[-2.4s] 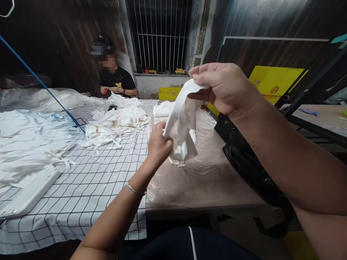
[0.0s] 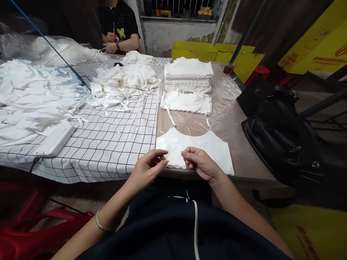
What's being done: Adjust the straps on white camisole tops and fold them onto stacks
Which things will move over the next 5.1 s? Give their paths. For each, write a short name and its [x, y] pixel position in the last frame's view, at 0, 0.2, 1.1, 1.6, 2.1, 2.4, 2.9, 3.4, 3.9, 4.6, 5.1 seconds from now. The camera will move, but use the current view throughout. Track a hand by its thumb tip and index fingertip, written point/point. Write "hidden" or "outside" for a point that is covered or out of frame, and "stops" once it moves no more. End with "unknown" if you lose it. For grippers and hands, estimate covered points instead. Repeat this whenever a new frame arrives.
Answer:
white camisole top: [194, 147] [194, 147] [195, 149] [195, 151] [196, 150] [197, 151] [193, 150] [191, 148] [192, 154] [189, 152] [193, 152]
left hand: [167, 162]/[168, 155] [180, 159]/[179, 156] [172, 128]/[172, 127] [172, 117]/[172, 118] [175, 103]/[174, 102] [173, 92]/[173, 88] [191, 94]/[198, 88] [190, 106]/[196, 103] [180, 134]/[183, 133] [176, 119]/[176, 125] [181, 145]/[178, 142]
right hand: [181, 153]/[186, 158] [178, 156]/[183, 160] [173, 148]/[178, 152] [175, 152]/[175, 156] [175, 153]/[175, 156] [175, 154]/[175, 157] [212, 99]/[202, 104] [193, 114]/[196, 118] [213, 127]/[207, 135] [199, 136]/[201, 138] [193, 117]/[199, 116]

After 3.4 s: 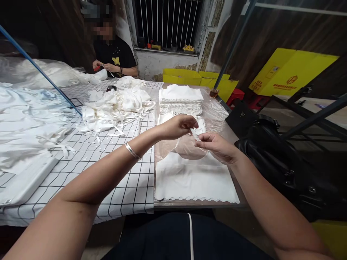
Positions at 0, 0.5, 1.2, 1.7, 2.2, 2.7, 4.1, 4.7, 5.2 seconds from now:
white camisole top: [195, 178] [195, 182] [190, 178] [195, 179] [190, 181] [191, 182] [188, 182] [192, 180] [186, 183]
left hand: [191, 134]/[196, 131] [180, 159]/[182, 156] [174, 142]/[174, 147] [181, 170]/[177, 167] [177, 172]/[175, 169] [178, 170]/[176, 174] [184, 202]/[184, 182] [184, 218]/[186, 188] [197, 142]/[195, 144]
right hand: [195, 143]/[197, 145] [217, 158]/[211, 163] [203, 165]/[203, 165] [194, 144]/[198, 142] [180, 160]/[184, 156] [178, 168]/[181, 164] [174, 145]/[175, 144] [168, 137]/[173, 135] [187, 190]/[187, 172]

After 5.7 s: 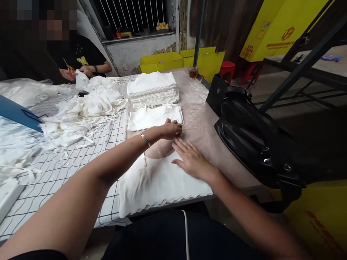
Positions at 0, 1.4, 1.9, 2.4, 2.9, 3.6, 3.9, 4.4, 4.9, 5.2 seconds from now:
white camisole top: [164, 181] [161, 182] [165, 178] [166, 181] [167, 183] [167, 183] [163, 182] [163, 178] [164, 182] [163, 188]
left hand: [175, 136]/[176, 138] [188, 140]/[192, 142] [179, 132]/[180, 133] [178, 165]/[174, 162] [179, 164]/[178, 166] [179, 163]/[178, 167] [178, 173]/[180, 162] [190, 211]/[192, 184] [126, 197]/[119, 205] [121, 189]/[114, 190]
right hand: [169, 166]/[169, 150] [182, 171]/[185, 171] [185, 158]/[183, 162] [176, 147]/[180, 148] [175, 159]/[177, 158] [180, 160]/[181, 162] [176, 154]/[176, 153] [170, 131]/[170, 131] [203, 174]/[212, 176] [200, 162]/[210, 161]

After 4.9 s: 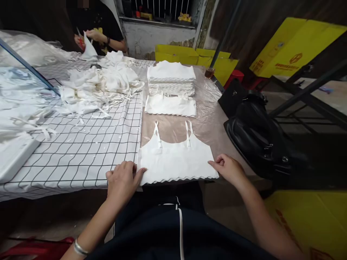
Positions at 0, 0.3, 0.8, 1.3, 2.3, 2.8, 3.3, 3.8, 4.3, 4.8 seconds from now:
white camisole top: [176, 161] [182, 162] [174, 60] [171, 106] [172, 108] [176, 109] [177, 104] stops
white camisole top: hidden hidden hidden hidden hidden hidden [87, 101] [120, 111] [169, 126] [186, 140]
left hand: [141, 168]/[134, 173] [145, 157]/[136, 158] [140, 66]/[142, 61] [150, 106]/[148, 103] [154, 101]/[147, 98] [164, 106]/[160, 100] [91, 87]/[84, 87] unknown
right hand: [210, 161]/[218, 164] [215, 147]/[222, 150] [205, 73]/[211, 71] [193, 111]/[198, 108] [193, 106]/[195, 104] [185, 105]/[190, 102] unknown

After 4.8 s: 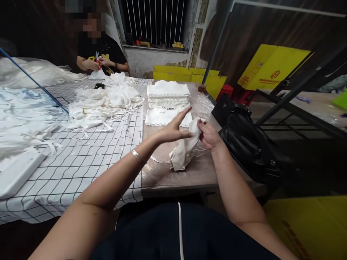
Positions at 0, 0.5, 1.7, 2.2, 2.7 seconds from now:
white camisole top: [184, 148] [179, 114] [169, 123] [174, 154] [176, 157]
left hand: [190, 133]/[192, 118] [184, 84]/[178, 83] [147, 85]/[138, 91] [148, 166]/[149, 168] [160, 167]/[159, 170]
right hand: [198, 119]/[194, 120] [193, 127]/[196, 124] [204, 137]/[207, 135] [212, 157]/[206, 157] [199, 161]/[203, 152]

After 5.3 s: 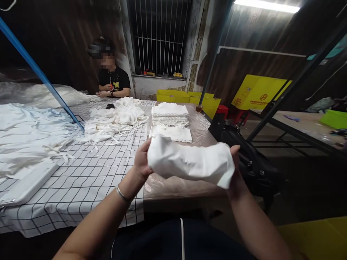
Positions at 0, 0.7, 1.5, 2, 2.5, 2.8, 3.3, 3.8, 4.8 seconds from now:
white camisole top: [190, 161] [235, 156] [216, 153] [186, 158] [191, 159] [199, 141] [187, 173] [176, 180] [165, 179]
left hand: [157, 138]/[167, 141] [196, 163]/[200, 153] [183, 169]/[177, 171] [155, 155]/[146, 160] [162, 144]/[151, 153] [157, 141]/[153, 139] [151, 165]/[146, 171] [154, 178]/[155, 181] [155, 151]/[156, 153]

